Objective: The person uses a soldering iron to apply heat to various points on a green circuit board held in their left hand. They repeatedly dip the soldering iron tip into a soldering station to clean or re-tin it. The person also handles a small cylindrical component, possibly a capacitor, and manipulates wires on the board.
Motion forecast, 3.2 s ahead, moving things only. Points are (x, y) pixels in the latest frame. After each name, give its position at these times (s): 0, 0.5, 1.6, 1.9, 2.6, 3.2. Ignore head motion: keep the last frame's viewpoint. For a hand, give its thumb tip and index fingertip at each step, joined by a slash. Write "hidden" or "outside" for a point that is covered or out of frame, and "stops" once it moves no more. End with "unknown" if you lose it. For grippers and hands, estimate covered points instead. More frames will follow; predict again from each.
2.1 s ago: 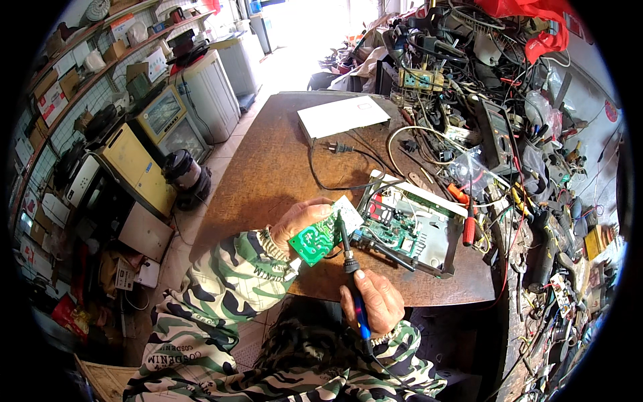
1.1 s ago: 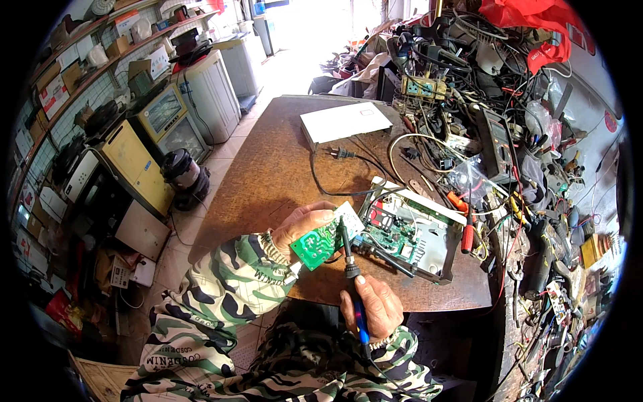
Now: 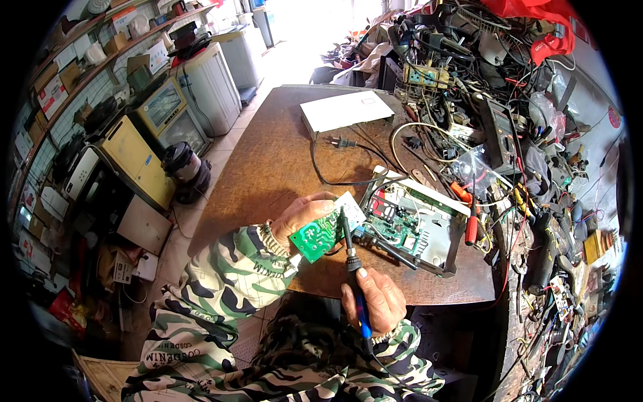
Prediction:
blue-handled soldering iron: (357, 282) (357, 282) (375, 283) (376, 284) stops
left hand: (324, 202)/(342, 205) (325, 203)/(344, 204) (325, 199)/(349, 210) (324, 199)/(349, 213) stops
right hand: (345, 285)/(360, 269) (344, 286)/(360, 268) (365, 287)/(377, 266) (365, 287)/(378, 268) (369, 288)/(380, 269) (371, 288)/(379, 267)

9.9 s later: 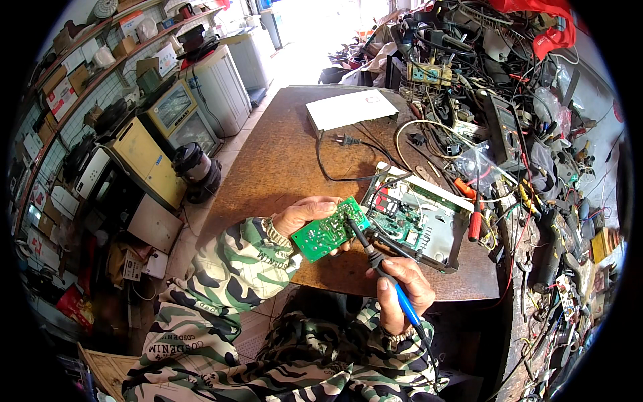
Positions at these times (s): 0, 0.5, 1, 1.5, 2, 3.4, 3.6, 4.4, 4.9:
green circuit board: (331, 229) (331, 229) (332, 228) (334, 226) (334, 228) (334, 229) (334, 229) (331, 226) (313, 209)
blue-handled soldering iron: (389, 278) (386, 279) (373, 279) (369, 279) (368, 280) (362, 288) (365, 285) outside (552, 373)
left hand: (329, 205)/(355, 213) (330, 204)/(355, 213) (331, 201)/(354, 209) (330, 201)/(355, 209) (333, 204)/(354, 210) (332, 206)/(352, 209) (329, 206)/(349, 209) (318, 183)/(334, 195) (304, 169)/(319, 179)
right hand: (382, 280)/(386, 260) (380, 283)/(384, 262) (366, 284)/(374, 265) (361, 282)/(370, 266) (359, 282)/(368, 267) (351, 291)/(349, 279) (354, 286)/(357, 275) (494, 399)/(520, 390) (543, 373)/(563, 361)

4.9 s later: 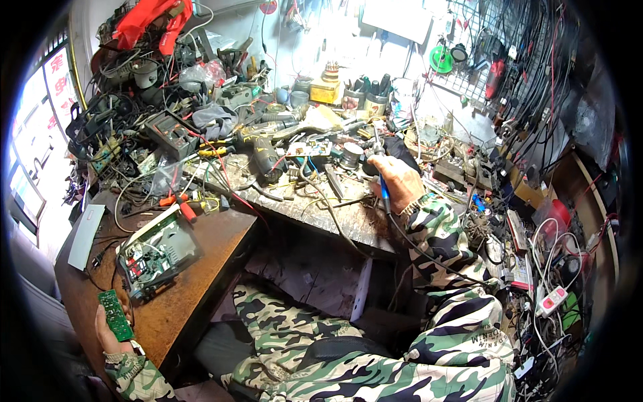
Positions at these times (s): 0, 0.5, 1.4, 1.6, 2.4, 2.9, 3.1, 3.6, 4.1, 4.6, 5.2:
blue-handled soldering iron: (382, 174) (379, 177) (368, 193) (367, 195) (373, 194) (369, 196) (370, 196) (373, 189) (391, 174) (400, 192) (395, 203)
small round metal tin: (368, 180) (367, 180) (345, 213) (345, 214) (353, 211) (344, 209) (349, 212) (348, 207) (352, 219) stops
small round lid with teal label: hidden hidden (352, 207) (352, 207) (359, 205) (353, 205) (358, 207) (357, 199) (370, 191) stops
left hand: (98, 302)/(110, 299) (91, 304)/(88, 298) (350, 227)/(346, 199) (352, 230)/(346, 202) (363, 226)/(354, 203) (358, 223)/(345, 202) (359, 225)/(347, 204) (355, 222)/(344, 202) (359, 230)/(351, 207) (354, 233)/(347, 211) (354, 234)/(348, 211)
right hand: (376, 184)/(373, 161) (374, 192)/(367, 166) (353, 221)/(351, 190) (352, 222)/(350, 194) (355, 218)/(356, 194) (355, 218)/(353, 194) (354, 219)/(354, 194) (358, 208)/(358, 185) (380, 178)/(378, 157) (393, 181)/(385, 193) (385, 201)/(388, 203)

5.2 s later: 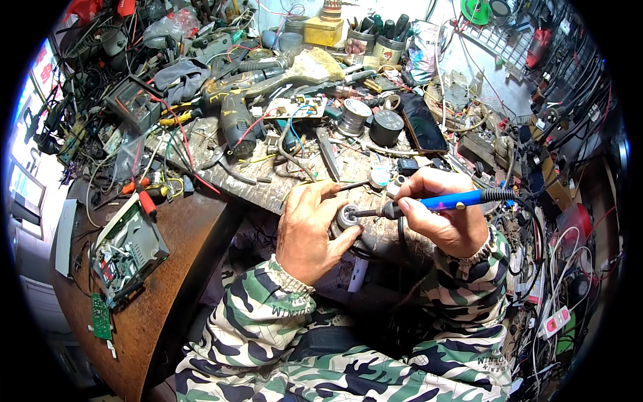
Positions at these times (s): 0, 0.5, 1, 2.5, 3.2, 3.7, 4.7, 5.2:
blue-handled soldering iron: (415, 206) (413, 203) (407, 207) (407, 210) (407, 210) (408, 223) (409, 225) (410, 216)
right hand: (401, 203)/(404, 203) (391, 200)/(402, 204) (389, 206)/(396, 207) (390, 205)/(396, 207) (391, 202)/(397, 205) (399, 228)/(394, 218) (402, 231)/(399, 222) (401, 224)/(398, 212)

